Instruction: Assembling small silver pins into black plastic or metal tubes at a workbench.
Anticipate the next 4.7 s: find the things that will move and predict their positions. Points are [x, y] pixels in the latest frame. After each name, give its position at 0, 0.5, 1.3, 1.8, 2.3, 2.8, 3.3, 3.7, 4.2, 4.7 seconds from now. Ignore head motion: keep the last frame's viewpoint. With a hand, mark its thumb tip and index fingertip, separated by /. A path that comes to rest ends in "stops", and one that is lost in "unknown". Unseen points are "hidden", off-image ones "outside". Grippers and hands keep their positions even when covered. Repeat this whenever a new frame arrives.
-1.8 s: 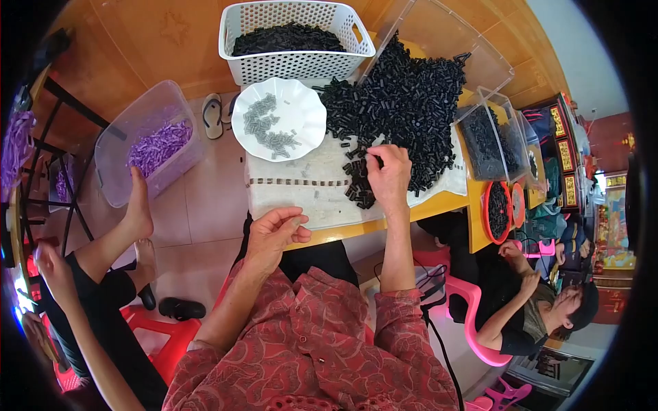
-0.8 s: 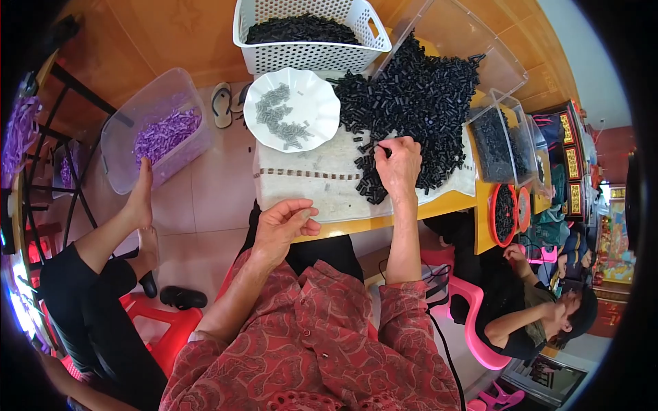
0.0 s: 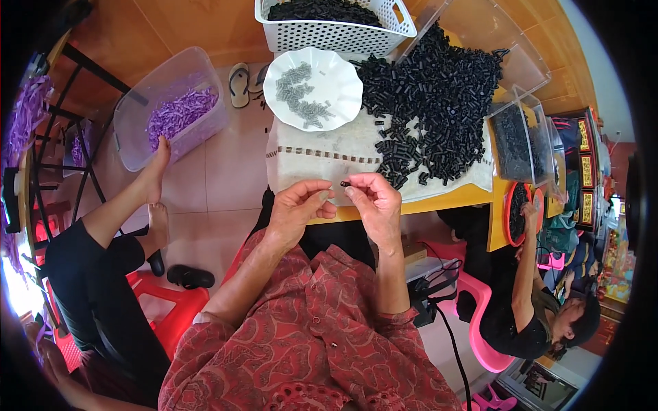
black plastic tube: [344, 184] [335, 200] [327, 200] [323, 195] [329, 184] stops
left hand: [322, 194]/[328, 185] [326, 202]/[333, 193] [321, 196]/[328, 189] [318, 194]/[323, 186] [323, 187]/[327, 175] [328, 190]/[334, 187] [329, 194]/[335, 189] [327, 199]/[334, 195] [330, 205]/[337, 201] [330, 200]/[334, 196]
right hand: [349, 189]/[351, 179] [339, 206]/[342, 199] [340, 153]/[344, 151] [349, 162]/[352, 161] [352, 184]/[348, 187] [343, 192]/[340, 195] [340, 198]/[340, 195] [342, 203]/[339, 193] [342, 209]/[346, 205] [345, 205]/[351, 201]

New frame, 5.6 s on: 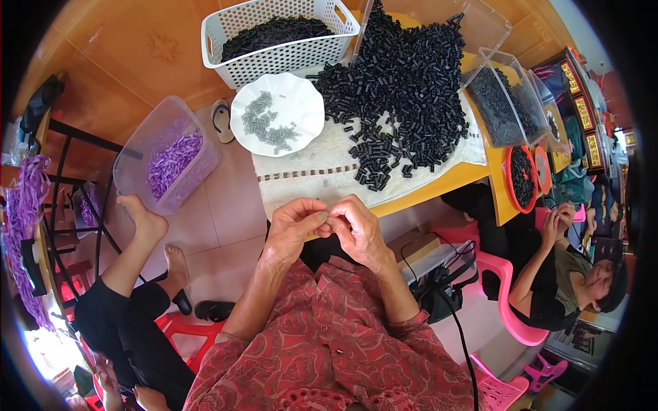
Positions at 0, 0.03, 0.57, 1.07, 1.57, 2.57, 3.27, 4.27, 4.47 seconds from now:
left hand: [320, 213]/[324, 207] [321, 214]/[324, 207] [324, 217]/[327, 206] [327, 217]/[331, 208] [327, 221]/[330, 208] [332, 224]/[337, 211] [330, 218]/[333, 210] [324, 227]/[330, 220] [325, 226]/[332, 220]
right hand: [333, 217]/[336, 215] [334, 217]/[337, 215] [335, 221]/[333, 212] [338, 222]/[333, 214] [339, 224]/[335, 218] [343, 216]/[340, 214] [341, 220]/[340, 218] [337, 229]/[340, 224] [338, 230]/[343, 225]

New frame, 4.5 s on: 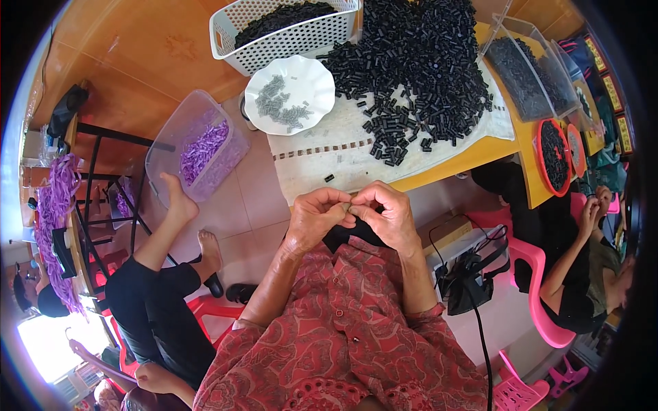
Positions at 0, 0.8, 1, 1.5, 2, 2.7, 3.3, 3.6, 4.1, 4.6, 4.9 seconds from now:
small black plunger insert: hidden hidden hidden hidden hidden hidden hidden hidden [397, 101] [388, 102] [361, 151]
left hand: [342, 205]/[349, 198] [346, 207]/[351, 199] [348, 206]/[352, 198] [338, 196]/[338, 190] [318, 187]/[317, 180] [319, 186]/[318, 180] [318, 186]/[317, 179] [320, 185]/[320, 177] [337, 189]/[333, 176] [328, 187]/[325, 179] [325, 189]/[323, 179]
right hand: [354, 208]/[358, 202] [356, 204]/[356, 196] [357, 204]/[358, 192] [369, 182]/[369, 176] [377, 144]/[376, 141] [408, 114]/[406, 111] [392, 96]/[394, 96] [393, 94]/[400, 95] [395, 100]/[394, 96] [387, 106]/[392, 103] [363, 156]/[369, 153]

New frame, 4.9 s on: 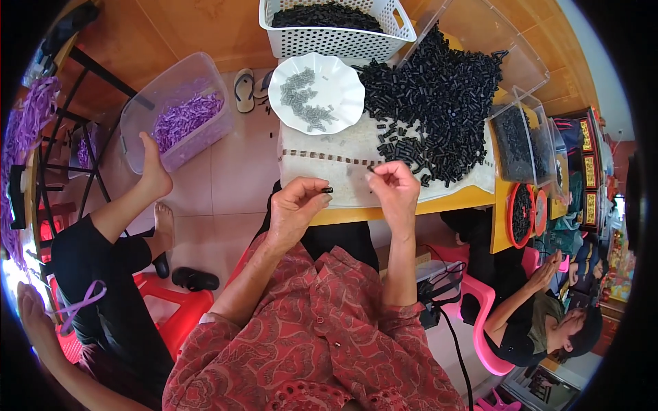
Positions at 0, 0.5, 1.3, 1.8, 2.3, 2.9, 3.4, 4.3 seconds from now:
black plastic tube: [327, 190] [323, 191] [321, 187] [321, 188] [320, 187] [318, 186] [312, 185] [316, 190]
small black plunger insert: [371, 170] [353, 189] [356, 187] [356, 188] [354, 189] [354, 189] hidden hidden
left hand: [325, 196]/[325, 186] [322, 198]/[324, 187] [319, 193]/[323, 181] [320, 194]/[323, 183] [318, 194]/[321, 182] [315, 193]/[316, 182] [304, 189]/[310, 175] [306, 193]/[315, 180]
right hand: [369, 174]/[376, 173] [350, 195]/[354, 183] [351, 192]/[358, 184] [353, 193]/[359, 184] [358, 162]/[357, 155] [356, 149]/[357, 145] [332, 191]/[335, 188] [342, 190]/[347, 193]

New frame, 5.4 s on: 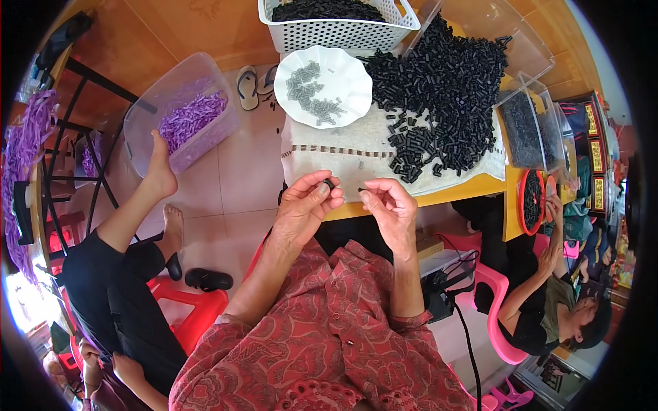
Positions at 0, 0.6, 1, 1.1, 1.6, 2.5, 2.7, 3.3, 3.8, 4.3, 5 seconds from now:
black plastic tube: [329, 184] [335, 187] [335, 188] [336, 189] [337, 191] [339, 196] [340, 198] [342, 202] [347, 201] [348, 202] hidden
small black plunger insert: [362, 190] [350, 197] [346, 196] [345, 196] [342, 197] hidden hidden hidden hidden hidden hidden
left hand: [321, 187]/[327, 172] [325, 191]/[331, 176] [325, 193]/[330, 177] [326, 193]/[330, 177] [327, 193]/[332, 178] [331, 200]/[334, 187] [332, 202]/[336, 187] [337, 200]/[346, 179] [346, 218]/[347, 185] [344, 218]/[347, 185] [338, 198]/[341, 176]
right hand: [363, 194]/[367, 189] [353, 205]/[353, 194] [350, 203]/[350, 195] [350, 203]/[349, 195] [346, 204]/[348, 197] [342, 208]/[349, 202] [343, 209]/[352, 200] [341, 215]/[346, 192] [347, 210]/[355, 192] [345, 212]/[355, 194] [348, 206]/[347, 187]

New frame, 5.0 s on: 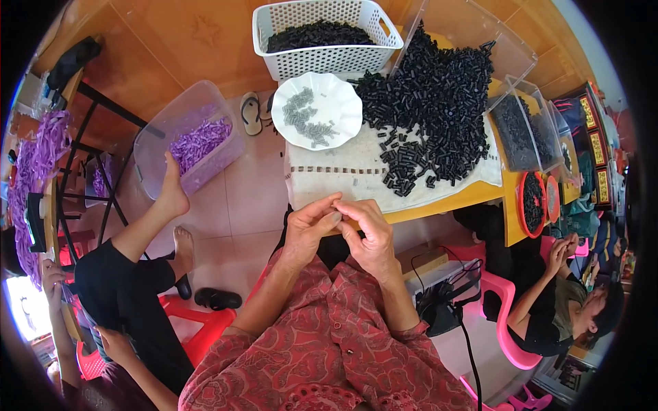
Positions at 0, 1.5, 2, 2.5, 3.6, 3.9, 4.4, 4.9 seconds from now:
black plastic tube: hidden hidden [388, 180] [387, 182] [374, 191] [356, 194] [326, 192] [334, 201]
left hand: [335, 215]/[337, 195] [324, 163]/[330, 152] [323, 163]/[318, 162] [335, 179]/[328, 179] [357, 200]/[360, 192] [347, 195]/[353, 186] [318, 196]/[322, 183] [331, 207]/[332, 193]
right hand: [344, 222]/[341, 204] [345, 226]/[347, 220] [354, 223]/[355, 218] [390, 191]/[394, 185] [377, 196]/[380, 189] [368, 203]/[369, 194] [353, 190]/[353, 184] [350, 187]/[350, 183]

